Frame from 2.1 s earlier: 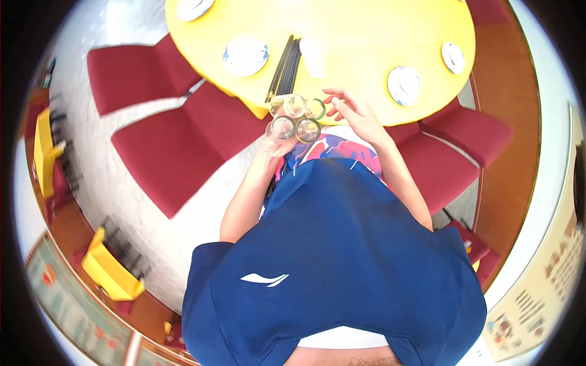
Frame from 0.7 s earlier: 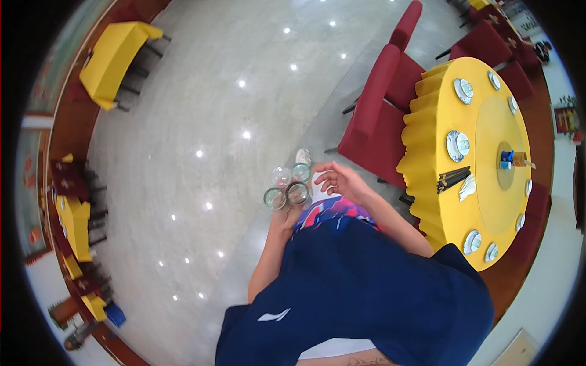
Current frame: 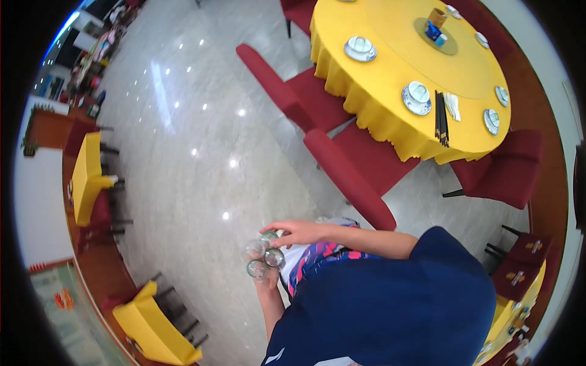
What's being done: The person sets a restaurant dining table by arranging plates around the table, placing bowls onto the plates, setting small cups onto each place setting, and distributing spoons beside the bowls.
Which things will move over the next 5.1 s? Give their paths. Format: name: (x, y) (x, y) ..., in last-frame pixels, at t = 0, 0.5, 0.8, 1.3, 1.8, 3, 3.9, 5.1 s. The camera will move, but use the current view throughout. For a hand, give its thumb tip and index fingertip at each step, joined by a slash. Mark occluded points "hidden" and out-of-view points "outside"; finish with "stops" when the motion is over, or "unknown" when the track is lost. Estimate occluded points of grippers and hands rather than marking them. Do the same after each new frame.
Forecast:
dark-rimmed drinking glass: (274, 258) (199, 182) (174, 146) (173, 69) (206, 16) outside stops
green-tinted drinking glass: (269, 240) (203, 164) (176, 132) (178, 60) (212, 14) outside outside outside
clear drinking glass: (255, 248) (191, 166) (168, 136) (170, 60) (206, 14) outside outside outside
green-tinted drinking glass: (256, 269) (183, 182) (161, 148) (163, 67) (201, 17) outside outside outside
left hand: (252, 255)/(256, 247) (186, 168)/(192, 164) (162, 135)/(171, 132) (167, 59)/(174, 60) (202, 13)/(208, 14) outside outside outside
right hand: (274, 244)/(261, 233) (189, 167)/(190, 158) (164, 131)/(164, 120) (170, 52)/(177, 42) (198, 12)/(207, 7) outside outside outside

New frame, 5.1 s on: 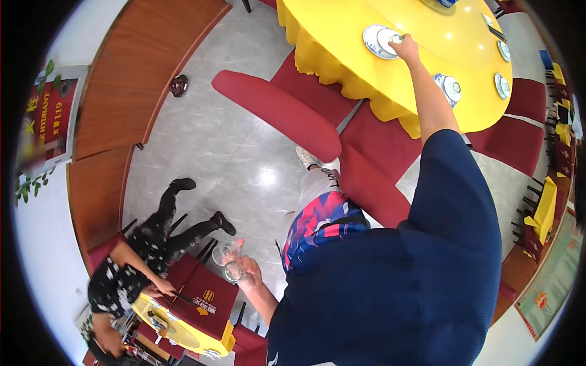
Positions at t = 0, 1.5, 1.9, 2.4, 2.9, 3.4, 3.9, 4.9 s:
clear drinking glass: (224, 253) (135, 33) outside outside outside stops
green-tinted drinking glass: (234, 271) (136, 53) outside outside outside outside outside outside
left hand: (228, 261)/(226, 249) (138, 46)/(138, 45) outside outside outside outside outside outside
right hand: (387, 42)/(402, 37) (128, 37)/(133, 27) outside outside outside outside outside (178, 1)/(177, 8)

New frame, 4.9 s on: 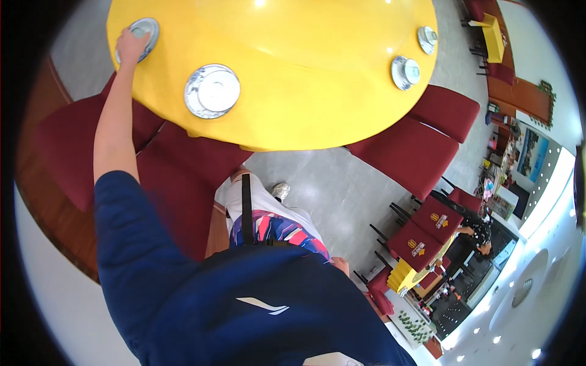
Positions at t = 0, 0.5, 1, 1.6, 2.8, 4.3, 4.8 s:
left hand: (146, 32)/(129, 27) (333, 200)/(330, 183) (374, 243)/(376, 237) (413, 233)/(413, 234) (470, 172)/(468, 178) (487, 52)/(488, 56) (477, 7)/(479, 10)
right hand: (332, 259)/(332, 256) (315, 257)/(315, 253) (378, 243)/(373, 239) (404, 246)/(402, 243) (473, 177)/(471, 181) (501, 54)/(501, 57) (490, 15)/(491, 19)

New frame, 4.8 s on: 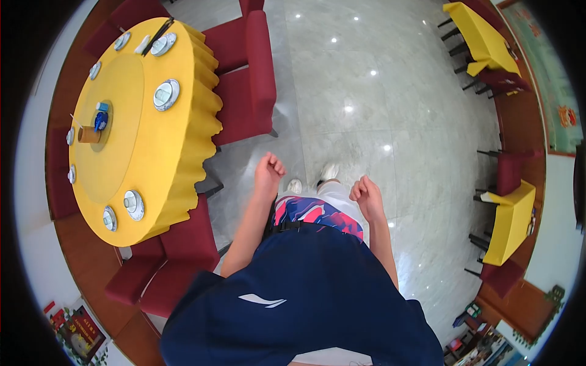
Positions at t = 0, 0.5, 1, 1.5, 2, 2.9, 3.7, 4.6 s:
left hand: (269, 153)/(272, 161) (290, 28)/(294, 28) outside outside outside outside outside outside/(171, 1)
right hand: (367, 175)/(365, 190) (419, 65)/(419, 74) outside outside outside outside (146, 30)/(134, 38) (143, 44)/(137, 50)

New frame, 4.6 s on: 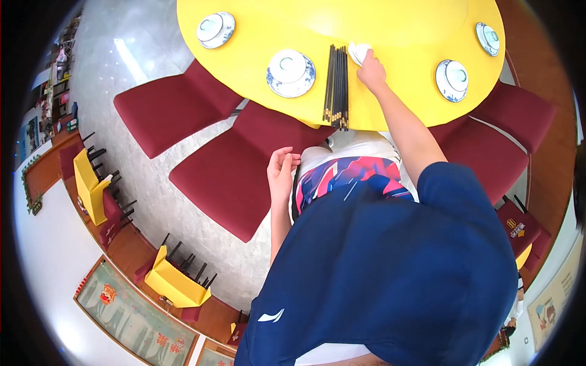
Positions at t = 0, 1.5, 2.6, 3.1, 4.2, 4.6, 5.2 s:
stack of white spoons: (360, 54) (406, 88) (396, 152) (421, 142) (329, 243) (301, 251) (263, 252)
white ceramic spoon: hidden hidden (477, 106) (469, 85) stops
white ceramic spoon: hidden hidden hidden hidden (341, 182) (312, 69) (296, 72)
left hand: (289, 155)/(292, 149) (423, 90)/(405, 72) (403, 143)/(399, 122) (428, 130)/(413, 113) (331, 234)/(319, 226) (298, 244)/(286, 236) (255, 247)/(246, 243)
right hand: (363, 68)/(370, 54) (413, 114)/(419, 93) (477, 123)/(476, 123) (472, 89)/(472, 90) (352, 197)/(355, 194) (314, 82)/(321, 78) (291, 80)/(305, 76)

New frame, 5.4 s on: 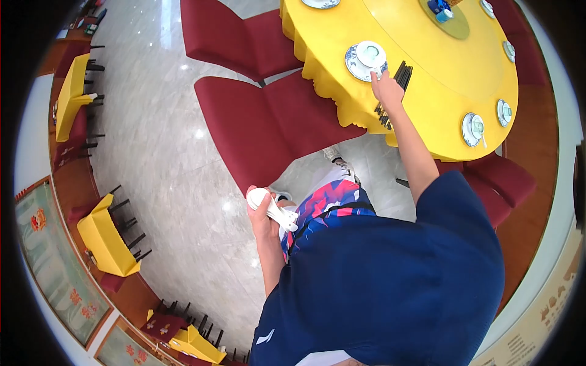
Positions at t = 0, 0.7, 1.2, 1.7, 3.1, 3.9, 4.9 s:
stack of white spoons: (271, 208) (186, 231) (167, 182) (139, 103) outside outside hidden
white ceramic spoon: hidden hidden hidden (261, 10) outside stops
left hand: (269, 194)/(256, 187) (182, 224)/(178, 213) (169, 176)/(165, 167) (146, 92)/(146, 85) outside outside unknown
right hand: (375, 73)/(386, 78) (184, 244)/(196, 241) (168, 197)/(179, 194) (251, 18)/(252, 23) outside outside outside

